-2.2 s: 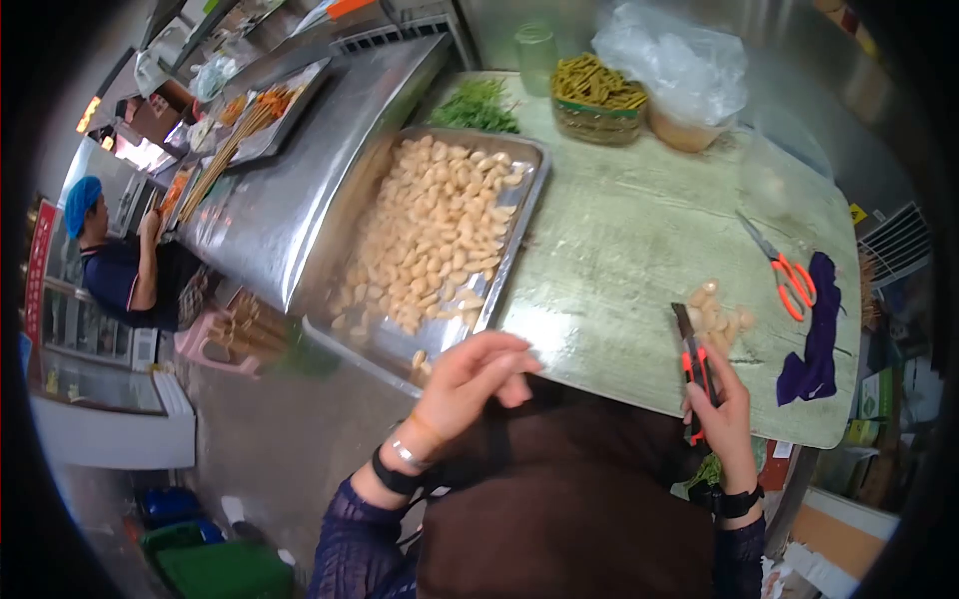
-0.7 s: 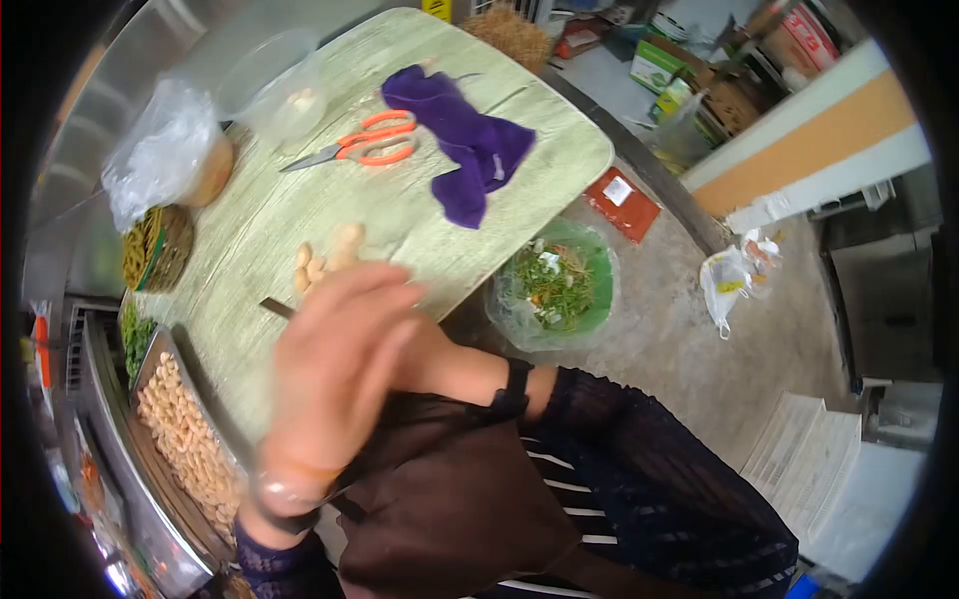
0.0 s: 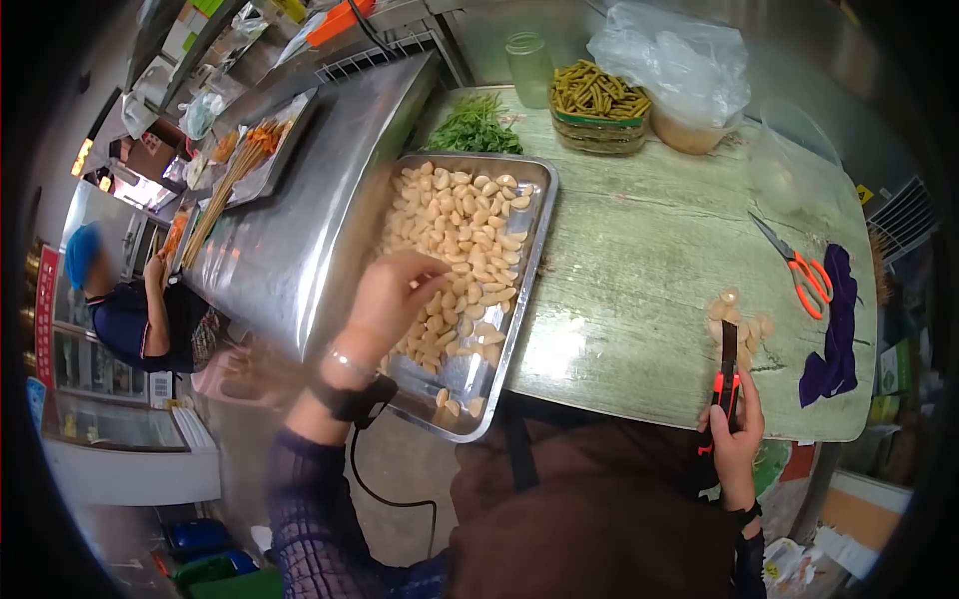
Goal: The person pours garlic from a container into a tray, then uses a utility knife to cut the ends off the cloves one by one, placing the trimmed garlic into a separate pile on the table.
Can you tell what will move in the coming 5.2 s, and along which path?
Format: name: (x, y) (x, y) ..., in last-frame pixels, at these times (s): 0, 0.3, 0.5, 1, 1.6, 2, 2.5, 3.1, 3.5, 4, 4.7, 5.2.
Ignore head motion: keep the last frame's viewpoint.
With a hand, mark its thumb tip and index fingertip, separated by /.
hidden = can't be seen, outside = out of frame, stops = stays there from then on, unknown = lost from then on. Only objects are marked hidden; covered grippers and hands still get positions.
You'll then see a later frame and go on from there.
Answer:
left hand: (438, 281)/(439, 270) (468, 296)/(472, 290) (472, 300)/(477, 290) (470, 303)/(479, 286) (485, 297)/(491, 284) (491, 284)/(495, 278) (422, 295)/(434, 283) (452, 326)/(451, 320) (448, 324)/(454, 315) (413, 295)/(424, 297) (472, 354)/(474, 351) (490, 347)/(495, 327)

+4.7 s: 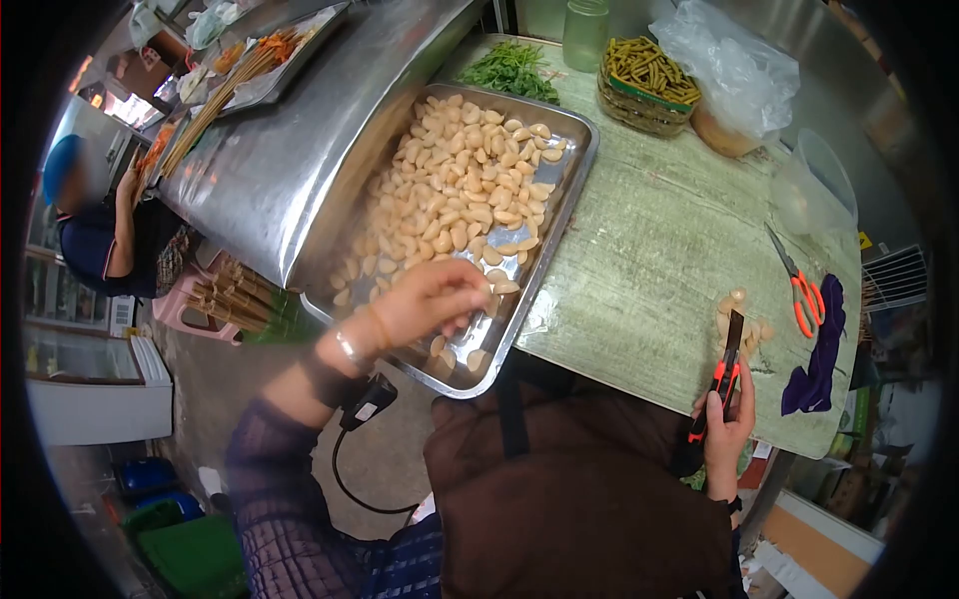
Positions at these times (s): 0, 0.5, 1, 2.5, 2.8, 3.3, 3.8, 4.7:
left hand: (482, 297)/(483, 294) (497, 293)/(506, 272) (485, 313)/(494, 296) (452, 336)/(466, 337) (388, 274)/(403, 293) (435, 337)/(442, 330) (427, 262)/(430, 253) (410, 270)/(405, 260)

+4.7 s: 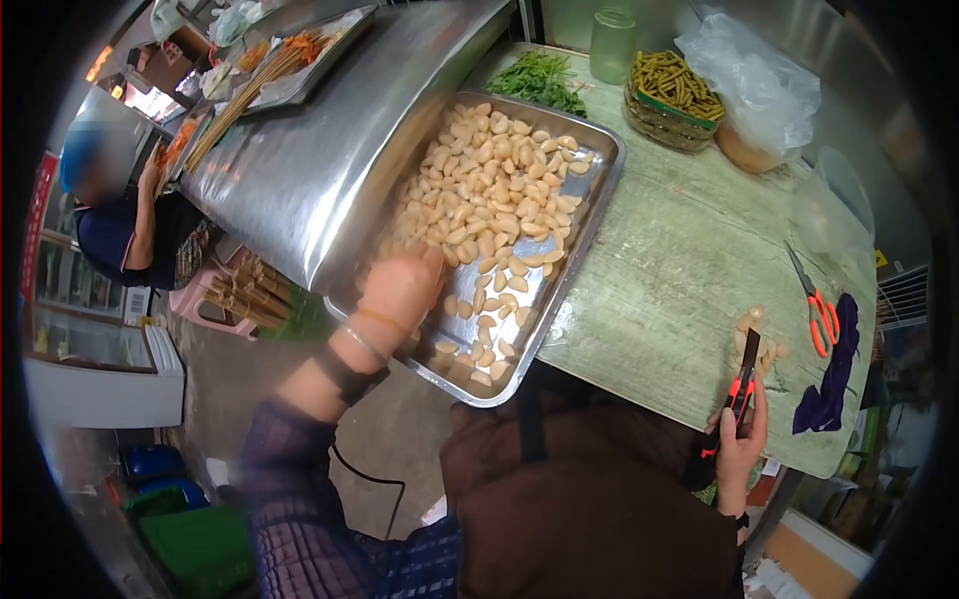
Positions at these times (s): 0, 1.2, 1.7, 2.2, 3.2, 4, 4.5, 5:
red and black utility knife: (740, 391) (736, 399) (723, 419) (719, 428) (716, 420) (723, 439) (728, 422) (766, 417)
left hand: (436, 277)/(432, 267) (690, 384)/(707, 380) (686, 385)/(705, 383) (685, 386)/(704, 386) (680, 386)/(697, 385) (689, 382)/(703, 378) (687, 379)/(700, 374) (707, 470)/(716, 462)
right hand: (724, 411)/(753, 374) (725, 426)/(748, 385) (715, 448)/(731, 405) (713, 457)/(727, 412) (715, 447)/(722, 411) (722, 468)/(733, 432) (722, 449)/(740, 409) (755, 442)/(778, 403)

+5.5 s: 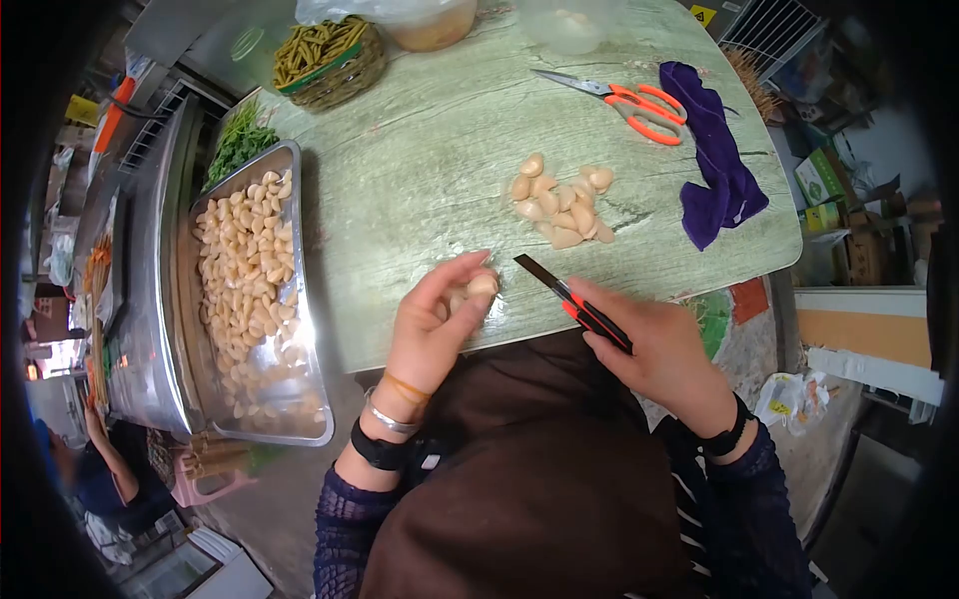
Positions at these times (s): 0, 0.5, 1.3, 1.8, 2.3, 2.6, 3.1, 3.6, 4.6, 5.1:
red and black utility knife: (575, 304) (560, 304) (548, 316) (534, 308) (581, 295) (561, 312) (543, 320) (543, 317) (608, 292) (571, 304)
peeled garlic clove: (481, 285) (491, 290) (490, 293) (488, 287) (487, 295) (490, 293) (480, 293) (480, 291) (533, 243) hidden
left hand: (480, 298)/(488, 271) (486, 303)/(494, 286) (485, 307)/(484, 296) (486, 305)/(487, 292) (484, 308)/(485, 297) (484, 303)/(487, 290) (479, 305)/(483, 294) (479, 304)/(483, 294) (534, 252)/(526, 219) (482, 289)/(487, 276)
right hand: (592, 336)/(575, 280) (581, 337)/(559, 282) (570, 347)/(541, 296) (572, 342)/(535, 300) (604, 333)/(573, 288) (579, 347)/(555, 294) (569, 350)/(536, 304) (569, 344)/(532, 296) (616, 333)/(612, 274) (586, 335)/(570, 281)

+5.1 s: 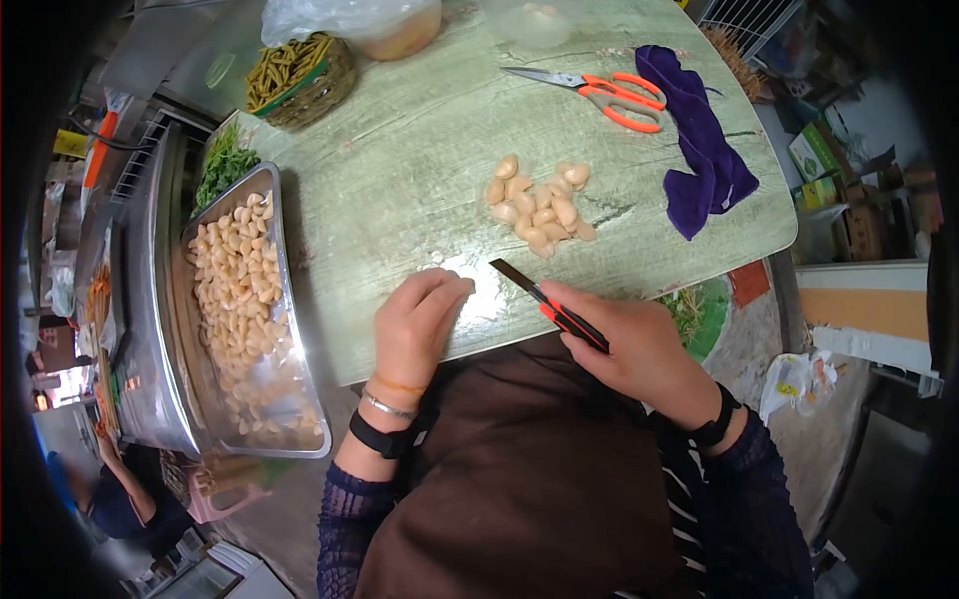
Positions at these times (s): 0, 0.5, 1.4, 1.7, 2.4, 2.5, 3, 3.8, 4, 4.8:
red and black utility knife: (551, 307) (515, 316) (569, 327) (600, 299) (549, 313) (548, 311) (551, 311) (542, 328) (528, 328) (599, 312)
peeled garlic clove: (466, 286) (456, 294) (474, 277) (507, 242) (507, 242) (507, 242) (507, 242) (507, 242) (507, 242) hidden
peeled garlic clove: hidden hidden hidden hidden (443, 259) (442, 261) (487, 298) (482, 306) (481, 305) (516, 253)
peeled garlic clove: hidden hidden hidden hidden hidden hidden (375, 307) (375, 307) (375, 307) (432, 312)
left hand: (462, 296)/(465, 284) (449, 303)/(454, 295) (469, 285)/(472, 273) (455, 260)/(451, 235) (415, 286)/(418, 260) (435, 282)/(436, 255) (481, 319)/(491, 302) (474, 320)/(481, 309) (478, 320)/(480, 312) (406, 284)/(394, 258)
right hand: (570, 337)/(548, 284) (543, 339)/(505, 300) (586, 356)/(561, 309) (605, 336)/(596, 275) (569, 345)/(545, 292) (569, 344)/(545, 291) (573, 345)/(549, 288) (570, 356)/(532, 313) (554, 351)/(515, 312) (611, 345)/(595, 288)

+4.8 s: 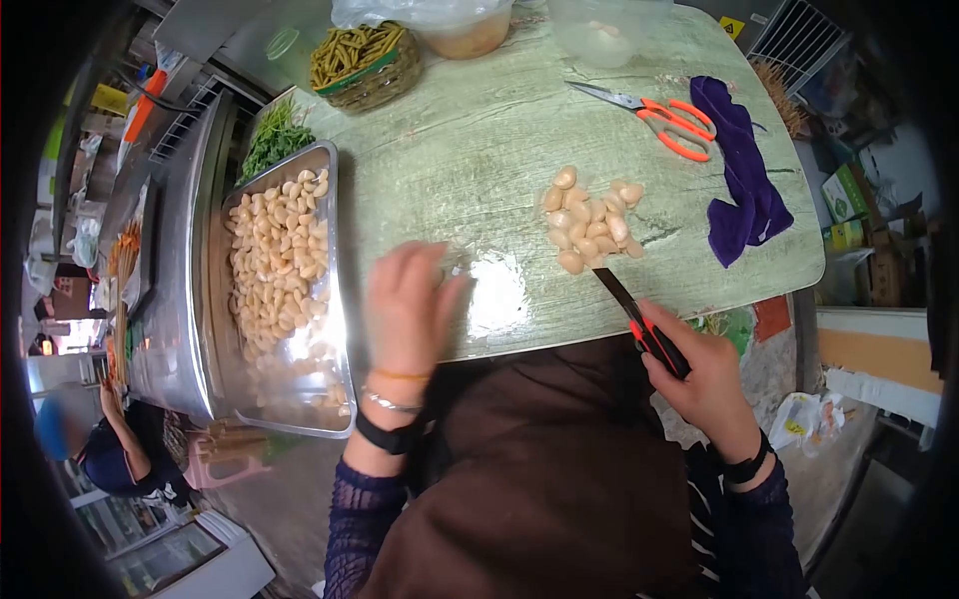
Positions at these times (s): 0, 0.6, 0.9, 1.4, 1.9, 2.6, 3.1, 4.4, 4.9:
red and black utility knife: (641, 325) (595, 329) (578, 340) (567, 337) (621, 331) (599, 328) (577, 343) (613, 323) (548, 326)
peeled garlic clove: (482, 307) (527, 316) (521, 315) (520, 314) (544, 288) (572, 277) (572, 277) hidden hidden
peeled garlic clove: (431, 288) (431, 288) (431, 288) (431, 288) (431, 288) (515, 316) (518, 314) (555, 272) hidden
left hand: (460, 277)/(452, 250) (522, 320)/(529, 309) (515, 325)/(523, 317) (510, 326)/(521, 317) (535, 298)/(539, 285) (512, 332)/(530, 316) (505, 331)/(518, 315) (551, 294)/(550, 286) (387, 336)/(379, 320)
right hand: (647, 357)/(641, 302) (611, 361)/(595, 307) (599, 366)/(574, 320) (588, 364)/(558, 322) (629, 363)/(619, 310) (612, 363)/(597, 305) (598, 368)/(570, 323) (622, 351)/(613, 294) (564, 345)/(544, 287)

